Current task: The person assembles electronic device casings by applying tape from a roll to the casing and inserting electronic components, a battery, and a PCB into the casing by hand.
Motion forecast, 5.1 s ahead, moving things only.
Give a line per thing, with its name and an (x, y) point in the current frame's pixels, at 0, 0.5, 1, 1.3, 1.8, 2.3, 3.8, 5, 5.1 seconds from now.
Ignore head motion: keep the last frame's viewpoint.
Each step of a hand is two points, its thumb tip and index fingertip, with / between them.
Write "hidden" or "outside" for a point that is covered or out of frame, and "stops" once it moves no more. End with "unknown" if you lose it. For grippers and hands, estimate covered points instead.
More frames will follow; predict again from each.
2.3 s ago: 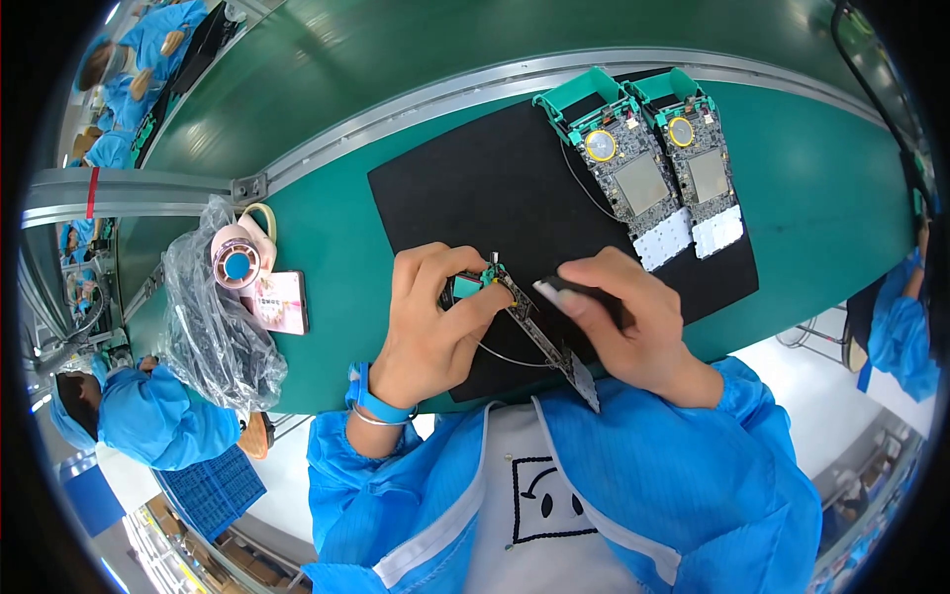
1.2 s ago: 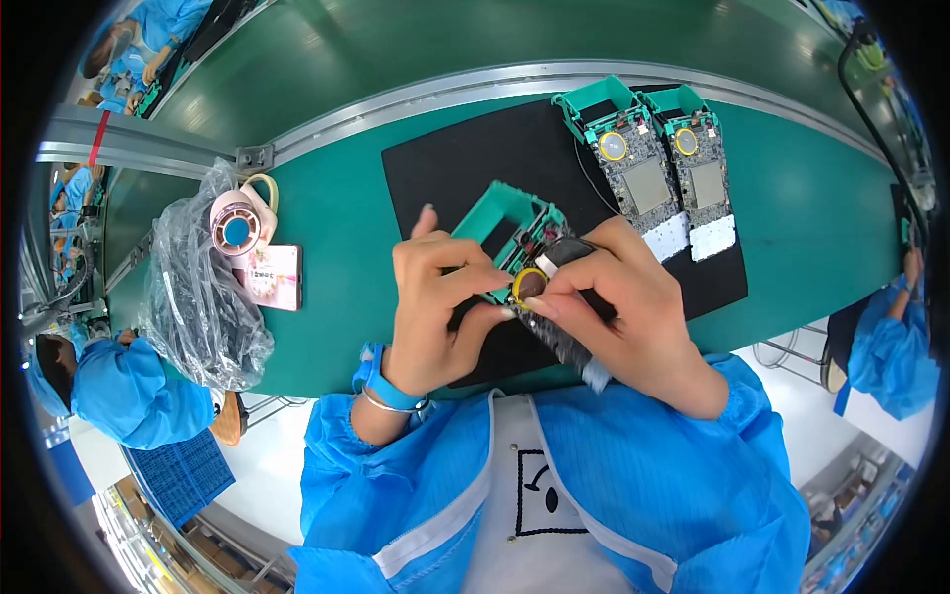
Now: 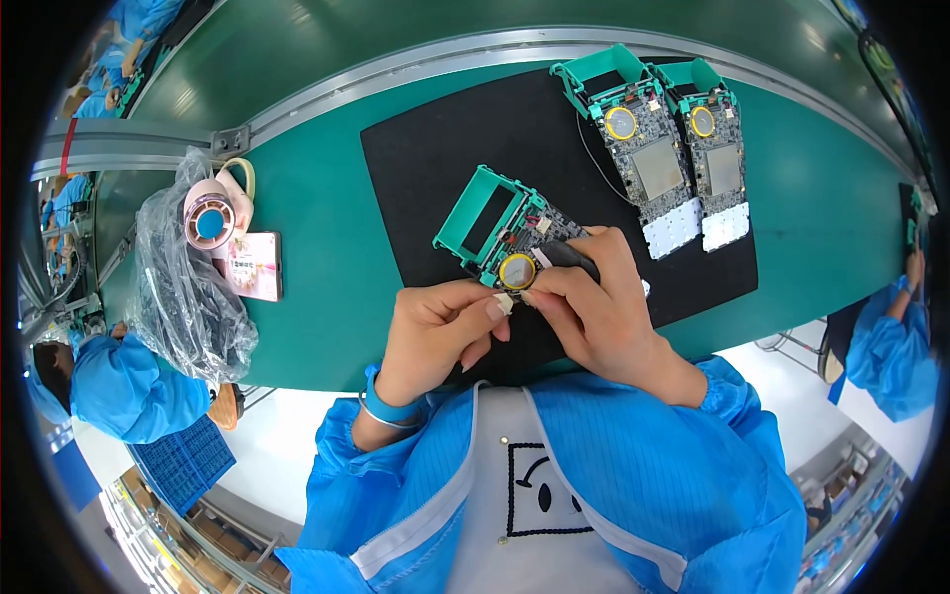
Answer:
circuit board with green casing: (537, 255) (537, 252) (538, 250) (538, 251) (539, 250) (539, 247) (537, 246) (519, 226) (520, 224)
black pry tool with pale tip: (564, 258) (566, 255) (570, 255) (579, 257) (556, 303) (555, 304) (589, 315) (574, 272) (571, 273)
left hand: (499, 296)/(505, 319) (502, 293)/(507, 316) (503, 288)/(510, 311) (503, 290)/(512, 304) (504, 288)/(516, 298) (506, 288)/(518, 298) (526, 289)/(524, 306) (509, 257)/(493, 278) (511, 258)/(497, 274)
right hand: (538, 299)/(542, 281) (536, 292)/(545, 281) (533, 289)/(548, 280) (549, 288)/(547, 276) (537, 295)/(535, 279) (536, 293)/(532, 281) (558, 306)/(566, 293) (596, 285)/(577, 276) (593, 292)/(573, 281)

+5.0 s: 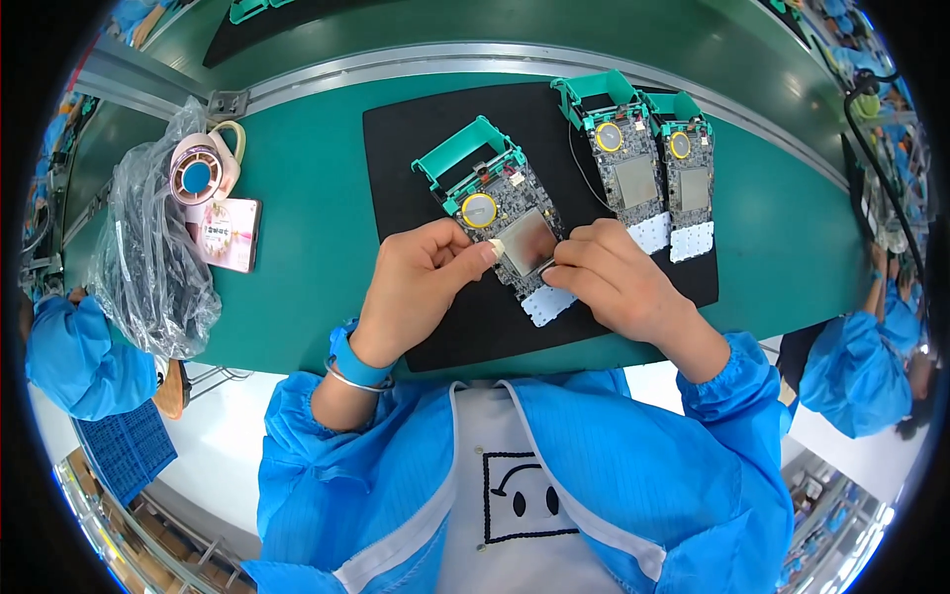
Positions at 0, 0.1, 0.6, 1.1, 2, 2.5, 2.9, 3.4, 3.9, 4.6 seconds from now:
circuit board with green casing: (505, 220) (505, 218) (508, 219) (507, 217) (472, 219) (446, 233) (465, 230) (457, 220) (360, 212) (344, 216)
circuit board with green casing: (625, 162) (625, 162) (625, 162) (625, 162) (625, 162) (625, 162) (625, 162) (625, 162) (625, 162) (512, 207)
circuit board with green casing: (689, 172) (689, 172) (689, 172) (689, 172) (687, 172) (654, 173) (651, 170) (651, 170) (571, 199) (608, 162)
black pry tool with pale tip: (552, 267) (549, 269) (536, 278) (525, 265) (710, 201) (672, 217) (493, 285) (579, 234) (608, 244) (571, 259)
black work mat: (540, 220) (540, 220) (540, 220) (540, 220) (540, 220) (540, 220) (540, 220) (540, 220) (463, 235) (460, 234)
left hand: (491, 248)/(473, 268) (493, 250)/(476, 266) (505, 251)/(475, 266) (493, 250)/(479, 267) (436, 240)/(441, 258) (417, 257)/(426, 274) (439, 254)/(455, 276) (427, 244)/(436, 257) (321, 228)/(333, 201) (494, 294)/(493, 260)
right hand: (571, 283)/(557, 270) (568, 289)/(552, 275) (539, 326)/(528, 314) (527, 274)/(529, 259) (723, 174)/(712, 166) (671, 193)/(666, 181) (481, 291)/(472, 266) (585, 219)/(589, 188) (615, 233)/(607, 223) (574, 256)/(571, 240)

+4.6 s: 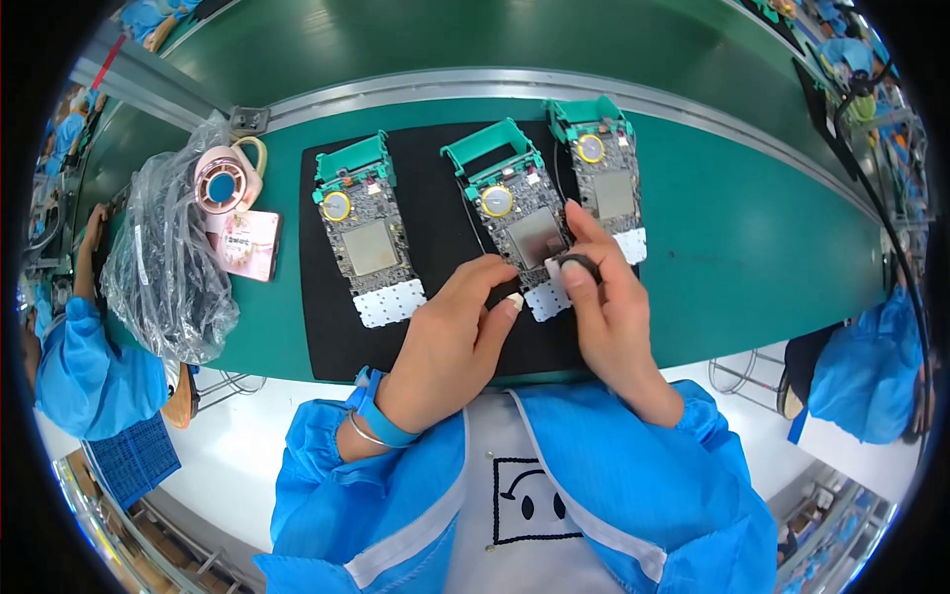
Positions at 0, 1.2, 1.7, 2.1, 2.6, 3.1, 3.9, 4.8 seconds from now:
circuit board with green casing: (518, 220) (505, 249) (505, 247) (504, 245) (521, 279) (521, 285) (537, 309) (540, 316)
black pry tool with pale tip: (573, 267) (550, 316) (550, 317) (549, 312) (582, 262) (554, 240) (557, 263) (569, 320)
left hand: (502, 300)/(501, 269) (507, 305)/(488, 303) (506, 305)/(490, 304) (503, 305)/(492, 299) (475, 279)/(520, 214) (482, 299)/(510, 240) (492, 313)/(511, 271) (494, 318)/(509, 274)
right hand: (576, 264)/(573, 250) (541, 311)/(545, 294) (540, 308)/(542, 291) (546, 311)/(546, 287) (564, 330)/(562, 279) (535, 298)/(540, 270) (543, 310)/(547, 292) (544, 328)/(552, 300)

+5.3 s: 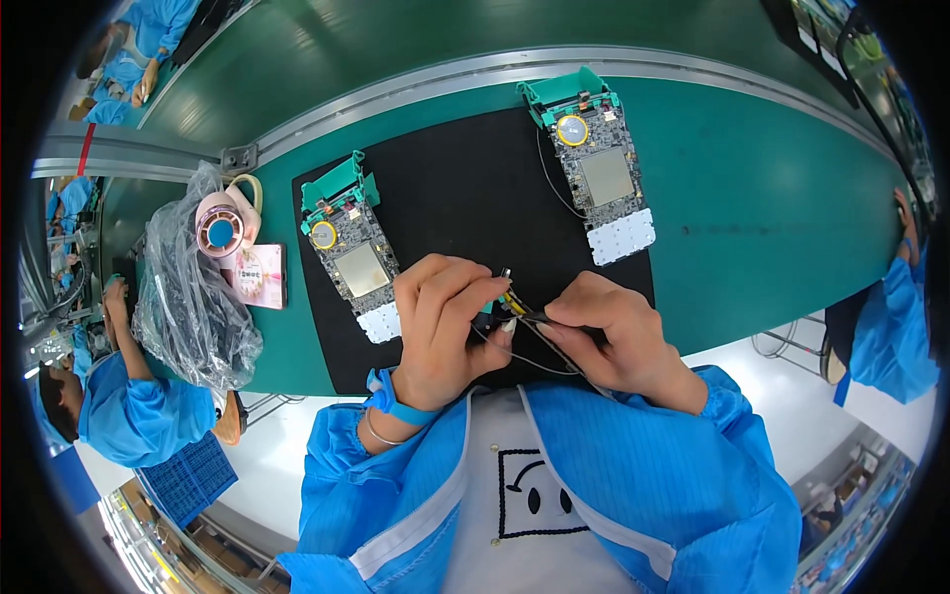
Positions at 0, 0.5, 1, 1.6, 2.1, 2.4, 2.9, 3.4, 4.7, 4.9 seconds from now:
black pry tool with pale tip: (564, 324) (569, 327) (558, 318) (579, 293) (569, 332) (565, 326) (540, 334) (555, 290) (539, 270) (532, 257)
left hand: (513, 318)/(498, 285) (517, 317)/(499, 283) (516, 316)/(498, 283) (493, 320)/(510, 297) (483, 327)/(513, 312) (483, 325)/(511, 313) (477, 341)/(493, 259) (480, 323)/(494, 270) (488, 321)/(497, 279) (493, 327)/(500, 280)
right hand: (542, 333)/(549, 313) (543, 334)/(545, 312) (542, 330)/(543, 306) (555, 307)/(556, 277) (558, 336)/(552, 318) (561, 334)/(553, 312) (537, 373)/(534, 349) (536, 341)/(542, 323) (536, 317)/(547, 303) (524, 297)/(536, 288)

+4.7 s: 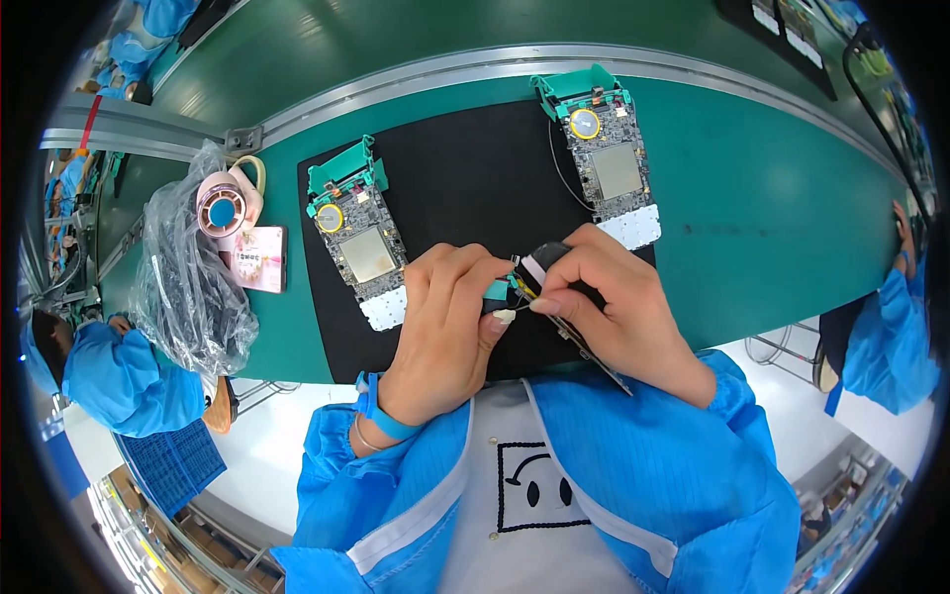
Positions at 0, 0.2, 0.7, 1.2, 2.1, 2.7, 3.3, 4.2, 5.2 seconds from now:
circuit board with green casing: (546, 306) (546, 307) (542, 280) (545, 285) (548, 282) (521, 252) (534, 249) (550, 251) (550, 250)
black pry tool with pale tip: (546, 260) (539, 247) (548, 274) (562, 300) (575, 286) (536, 258) (567, 248) (575, 309) (564, 302)
left hand: (493, 310)/(505, 267) (497, 316)/(507, 269) (493, 306)/(496, 262) (508, 319)/(515, 343) (514, 317)/(520, 338) (487, 286)/(499, 313) (502, 287)/(514, 305) (521, 287)/(532, 302) (521, 288)/(530, 303)
right hand: (542, 308)/(553, 293) (530, 287)/(542, 279) (531, 311)/(541, 296) (541, 333)/(543, 317) (551, 320)/(554, 309) (526, 296)/(527, 287) (546, 283)/(548, 274) (556, 293)/(550, 270) (547, 293)/(544, 277)

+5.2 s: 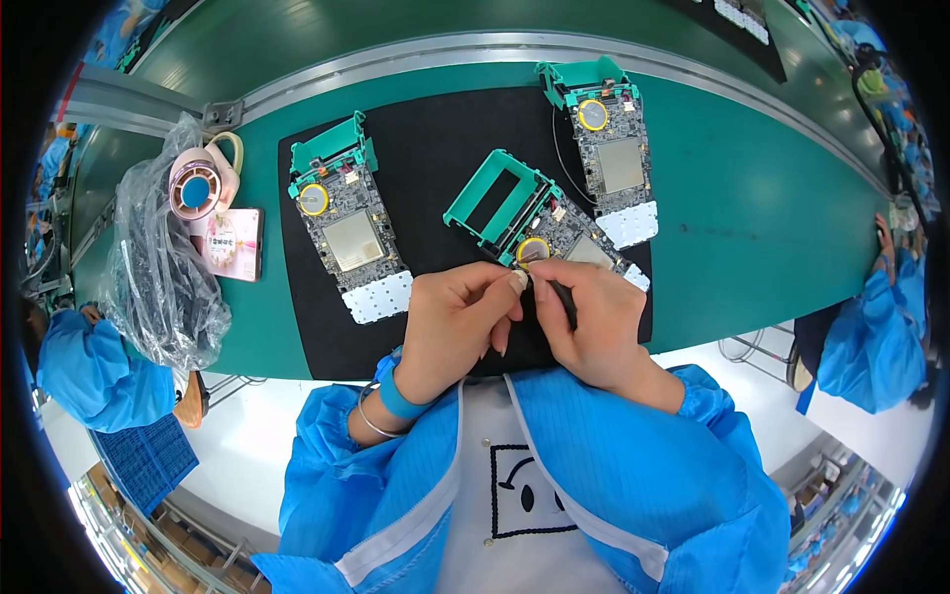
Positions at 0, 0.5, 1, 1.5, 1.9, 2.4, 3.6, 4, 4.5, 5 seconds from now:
circuit board with green casing: (548, 242) (547, 239) (547, 241) (551, 239) (526, 223) stops
black pry tool with pale tip: (561, 297) (617, 273) (577, 301) (573, 305) (621, 255) (628, 266) (607, 269) (603, 271) (586, 260) (561, 276)
left hand: (515, 280)/(523, 296) (522, 282)/(526, 306) (534, 280)/(526, 306) (535, 281)/(527, 303) (504, 252)/(497, 272) (513, 276)/(494, 274) (544, 284)/(546, 274) (548, 284)/(546, 276) (511, 258)/(503, 233) (525, 256)/(515, 242)
right hand: (542, 287)/(541, 271) (572, 305)/(587, 293) (560, 311)/(565, 281) (561, 302)/(563, 273) (627, 262)/(617, 242) (611, 275)/(611, 255) (592, 274)/(596, 250) (585, 275)/(589, 255) (603, 280)/(584, 264) (573, 322)/(559, 308)

